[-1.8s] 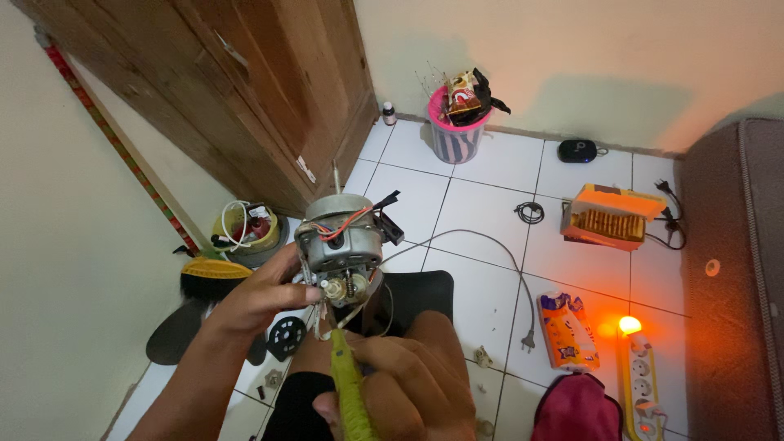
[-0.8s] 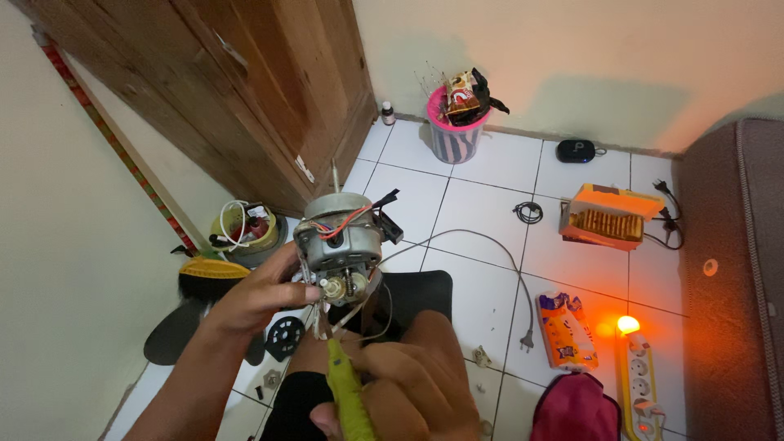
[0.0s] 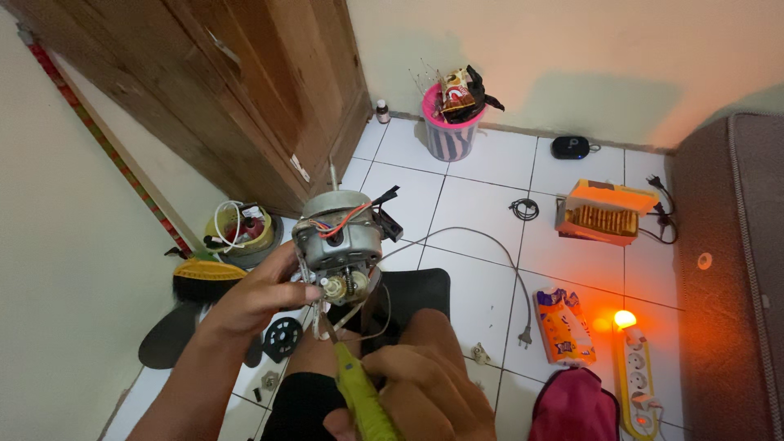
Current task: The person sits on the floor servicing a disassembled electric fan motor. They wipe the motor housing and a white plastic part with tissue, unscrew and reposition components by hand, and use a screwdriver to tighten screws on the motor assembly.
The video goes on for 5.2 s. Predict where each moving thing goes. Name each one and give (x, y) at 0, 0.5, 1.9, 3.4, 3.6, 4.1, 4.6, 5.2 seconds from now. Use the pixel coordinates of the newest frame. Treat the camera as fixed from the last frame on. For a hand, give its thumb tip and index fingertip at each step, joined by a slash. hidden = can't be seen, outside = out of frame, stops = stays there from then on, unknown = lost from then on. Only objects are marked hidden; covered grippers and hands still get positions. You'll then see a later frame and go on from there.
green-handled screwdriver: (359, 392) (447, 333) (376, 279) (362, 300) (362, 299) (366, 299) (358, 293) (331, 302)
left hand: (308, 290)/(332, 240) (308, 288)/(330, 242) (348, 316)/(346, 251) (349, 294)/(346, 244) (350, 296)/(345, 245) (352, 295)/(348, 247) (352, 294)/(348, 247) (343, 299)/(337, 241)
right hand: (328, 410)/(386, 402) (416, 318)/(441, 296) (363, 305)/(339, 264) (351, 313)/(353, 282) (344, 307)/(357, 282) (344, 315)/(354, 280) (335, 296)/(357, 280) (341, 307)/(344, 284)

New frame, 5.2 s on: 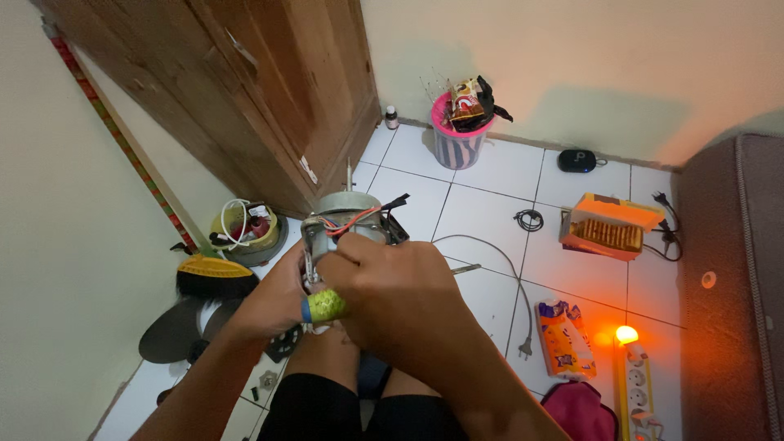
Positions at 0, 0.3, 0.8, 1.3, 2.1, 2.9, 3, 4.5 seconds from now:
silver electric fan motor: (348, 228) (348, 226) (347, 222) (347, 216) (350, 204) (326, 271) (325, 274) (313, 255)
green-handled screwdriver: (333, 303) (319, 304) (299, 306) (280, 295) (271, 291) (253, 258) (250, 257) (237, 232)
crumpled white tissue: hidden hidden hidden hidden hidden (269, 292) (266, 295) (236, 317)
left hand: (345, 301)/(341, 244) (343, 314)/(341, 239) (342, 286)/(332, 240) (329, 306)/(328, 243) (267, 214)/(315, 221) (252, 264)/(281, 274) (247, 267)/(280, 275) (206, 287)/(244, 295)
right hand: (343, 309)/(347, 285) (341, 294)/(340, 281) (324, 288)/(324, 278) (304, 284)/(311, 274) (299, 277)/(303, 266) (274, 241)/(251, 236) (270, 239)/(247, 235) (281, 216)/(271, 209)

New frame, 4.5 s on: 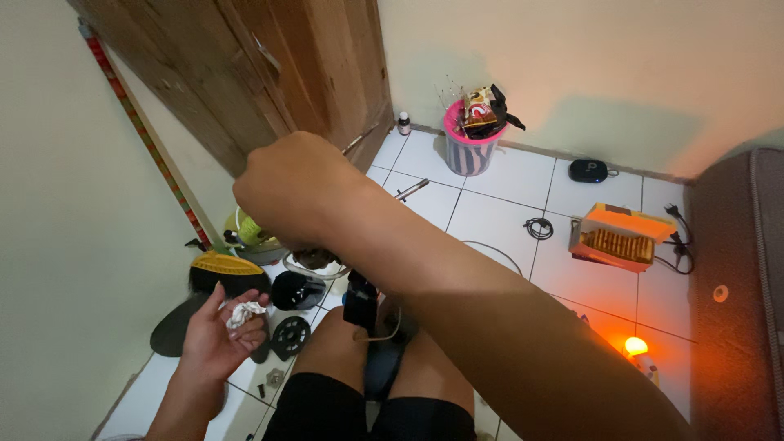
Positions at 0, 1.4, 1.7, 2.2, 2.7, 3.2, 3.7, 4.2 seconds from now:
silver electric fan motor: (325, 255) (354, 292) (366, 295) (387, 221) (404, 242) (393, 240) (386, 242) (384, 242)
green-handled screwdriver: (252, 229) (326, 273) (345, 279) (390, 280) (535, 290) (539, 328) (560, 296) (431, 163)
crumpled white tissue: (244, 315) (271, 316) (282, 317) (317, 311) (337, 274) (329, 279) (321, 282) (323, 294)
left hand: (217, 285)/(253, 294) (247, 287)/(281, 295) (256, 288)/(290, 296) (306, 284)/(322, 292) (383, 306)/(384, 248) (381, 306)/(371, 253) (370, 305)/(351, 268) (363, 304)/(352, 263)
right hand: (295, 216)/(285, 209) (365, 259)/(366, 255) (383, 269)/(385, 265) (395, 286)/(390, 264) (503, 275)/(504, 281) (515, 316)/(511, 304) (499, 263)/(500, 263) (403, 176)/(404, 175)

